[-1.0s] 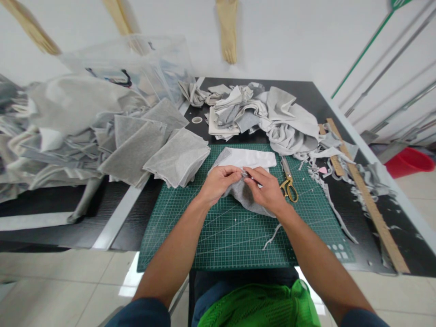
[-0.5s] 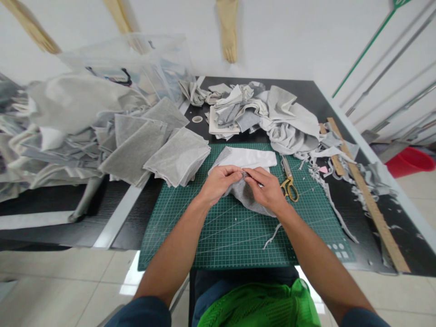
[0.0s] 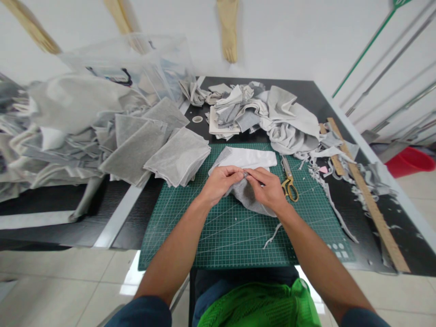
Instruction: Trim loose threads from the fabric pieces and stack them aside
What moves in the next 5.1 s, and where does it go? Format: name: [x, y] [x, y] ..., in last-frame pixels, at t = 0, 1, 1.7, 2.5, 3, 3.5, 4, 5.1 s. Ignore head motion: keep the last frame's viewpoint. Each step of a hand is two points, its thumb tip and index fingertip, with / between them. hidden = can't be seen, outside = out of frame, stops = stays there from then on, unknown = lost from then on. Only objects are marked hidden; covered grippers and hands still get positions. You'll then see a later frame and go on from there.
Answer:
grey and white cloth: [245, 180] [242, 174] [245, 168] stops
small black thread snips: [254, 179] [260, 180] [264, 172] [256, 173] [251, 176] [253, 175] [258, 174] [261, 178]
left hand: [247, 175]/[247, 177] [226, 164]/[225, 163] [243, 177]/[234, 183] [240, 171]/[226, 175] [241, 172]/[227, 176] [243, 172]/[228, 177] [243, 172]/[228, 176] [242, 173]/[229, 173]
right hand: [248, 179]/[240, 172] [253, 186]/[251, 181] [253, 178]/[255, 172] [250, 177]/[250, 167] [247, 178]/[245, 170] [249, 177]/[245, 171] [251, 175]/[251, 169] [254, 173]/[249, 175]

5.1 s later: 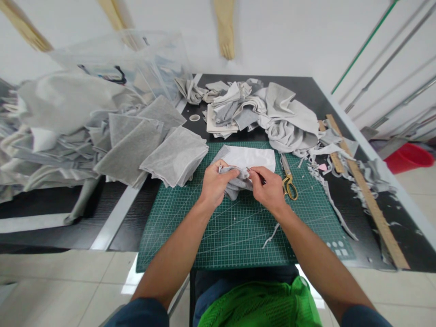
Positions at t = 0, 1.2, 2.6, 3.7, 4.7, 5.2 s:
grey and white cloth: [243, 167] [237, 191] [241, 193] [239, 194] [237, 199] [240, 194]
small black thread snips: [260, 177] [251, 177] [269, 165] [250, 173] [264, 167] [258, 173]
left hand: [240, 172]/[227, 172] [237, 168]/[234, 160] [249, 175]/[248, 175] [243, 174]/[248, 172] [252, 188]/[255, 190] [231, 172]/[237, 162]
right hand: [252, 172]/[247, 174] [244, 181]/[239, 174] [257, 165]/[258, 163] [248, 177]/[243, 169] [258, 169]/[256, 163] [251, 176]/[251, 169]

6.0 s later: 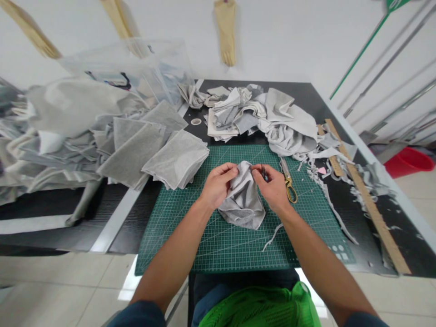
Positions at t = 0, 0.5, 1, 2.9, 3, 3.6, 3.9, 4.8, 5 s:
grey and white cloth: [242, 196] [241, 196] [244, 196] [236, 183] [236, 183] [238, 177] [239, 179] [241, 185] [241, 190]
small black thread snips: [264, 174] [263, 175] [273, 171] hidden [282, 164] [286, 164] [284, 164] [318, 168] [295, 161]
left hand: [241, 171]/[237, 171] [242, 171]/[238, 173] [241, 191]/[239, 183] [221, 169]/[222, 173] [220, 167]/[221, 170] [208, 169]/[210, 162] [209, 163]/[204, 152] [195, 154]/[195, 156] [209, 159]/[207, 159]
right hand: [254, 172]/[251, 170] [252, 175]/[249, 175] [263, 166]/[261, 172] unknown

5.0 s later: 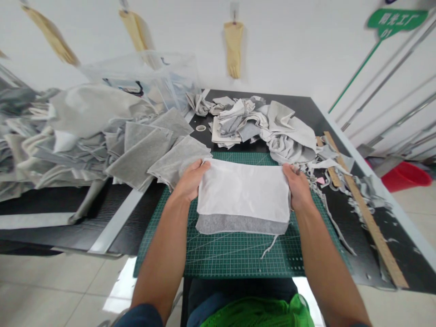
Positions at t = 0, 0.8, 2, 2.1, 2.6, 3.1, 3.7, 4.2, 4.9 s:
grey and white cloth: [243, 195] [234, 189] [180, 167] stops
grey and white cloth: hidden hidden hidden hidden [230, 123] [238, 148] [244, 182] [245, 190] [243, 189]
small black thread snips: [296, 170] [260, 182] [219, 162] [229, 161] [252, 155] [259, 173] [261, 179] [262, 181] [258, 191]
left hand: [214, 164]/[212, 164] [232, 173]/[231, 166] [196, 159]/[201, 157] [212, 148]/[216, 148] [231, 129]/[231, 131] [252, 170]/[250, 171] [257, 216]/[252, 221] [241, 187]/[236, 191] [222, 174]/[223, 176]
right hand: [285, 164]/[287, 173] [248, 182]/[249, 176] [213, 165]/[213, 164] [224, 161]/[223, 161] [245, 155]/[246, 156] [257, 161]/[255, 168] [257, 181]/[257, 180] [259, 185]/[258, 182] [251, 191]/[246, 190]

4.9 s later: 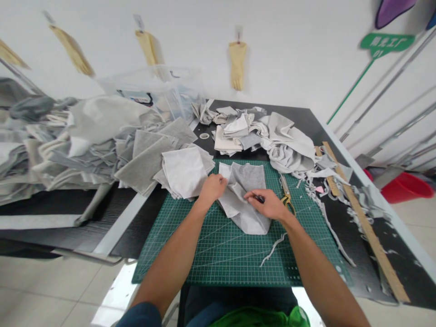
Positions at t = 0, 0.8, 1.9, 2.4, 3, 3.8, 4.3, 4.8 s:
grey and white cloth: [244, 195] [232, 215] stops
small black thread snips: [258, 198] [262, 191] [268, 186] [269, 188] [262, 186] [257, 188] stops
left hand: [224, 181]/[224, 182] [224, 194]/[232, 189] [239, 186]/[240, 183] [244, 191]/[247, 183] [250, 187]/[249, 188] [252, 190]/[252, 185] stops
right hand: [251, 198]/[246, 197] [255, 192]/[255, 202] [262, 184]/[261, 181] [257, 186]/[257, 189] [259, 188]/[258, 184] [255, 191]/[251, 181] stops

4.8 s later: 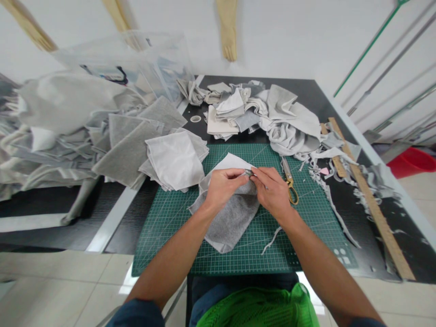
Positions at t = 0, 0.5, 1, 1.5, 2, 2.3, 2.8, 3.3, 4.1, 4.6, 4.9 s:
grey and white cloth: [230, 208] [231, 208] [230, 208] [231, 208] [231, 209] [231, 208] [234, 206] [232, 209] [235, 203] stops
small black thread snips: [255, 174] [264, 176] [258, 180] [258, 180] [261, 179] [265, 178] [282, 171] [257, 184] [269, 176] stops
left hand: [250, 178]/[250, 174] [249, 176]/[248, 173] [245, 178]/[249, 176] [245, 178]/[249, 176] [246, 177]/[249, 176] [248, 174]/[249, 178] [243, 184]/[239, 186] [247, 188]/[254, 187] [244, 184]/[248, 169] [244, 172]/[240, 174] [247, 173]/[242, 174]
right hand: [254, 178]/[248, 169] [258, 175]/[254, 167] [252, 180]/[249, 173] [252, 179]/[249, 175] [254, 178]/[252, 175] [252, 179]/[256, 167] [273, 164]/[273, 169] [248, 187]/[245, 180] [258, 175]/[257, 177] [258, 177]/[259, 181] [260, 176]/[258, 169]

